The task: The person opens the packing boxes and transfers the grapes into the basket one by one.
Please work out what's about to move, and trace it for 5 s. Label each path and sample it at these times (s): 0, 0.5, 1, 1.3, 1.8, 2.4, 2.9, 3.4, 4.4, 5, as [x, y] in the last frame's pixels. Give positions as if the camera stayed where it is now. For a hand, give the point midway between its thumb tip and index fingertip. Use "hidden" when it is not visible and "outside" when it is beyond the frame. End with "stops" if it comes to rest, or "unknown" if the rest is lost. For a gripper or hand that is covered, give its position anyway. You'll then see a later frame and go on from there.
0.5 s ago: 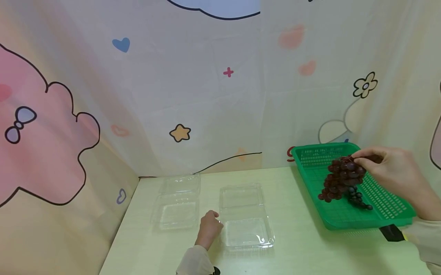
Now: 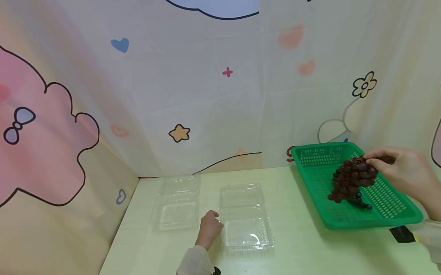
bunch of red grapes: [354, 179] [359, 187] [360, 196] [357, 201] [353, 203] [348, 201] [343, 197] [337, 194] [332, 188] [329, 186]
right hand: [358, 158] [364, 168] [361, 176] [358, 183] [351, 185] [345, 182] [337, 176] [330, 172] [319, 165] [315, 163]

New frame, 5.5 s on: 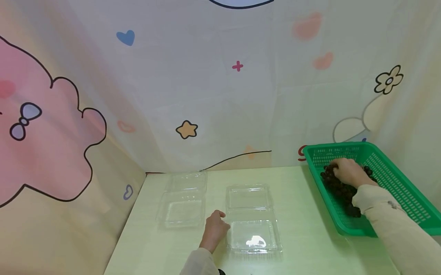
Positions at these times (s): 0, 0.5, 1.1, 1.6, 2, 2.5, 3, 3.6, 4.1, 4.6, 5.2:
clear plastic clamshell box: [252, 219] [252, 219] [252, 219] [252, 219] [250, 218] [250, 214] [248, 210] [248, 206] [249, 203] stops
left hand: [228, 215] [228, 215] [228, 215] [228, 215] [228, 214] [228, 211] [228, 207] [228, 202] [229, 199] [230, 195] [225, 187]
right hand: [326, 163] [326, 165] [326, 166] [327, 166] [326, 162] [327, 165] [325, 169] [324, 172] [320, 175] [318, 178] [314, 177]

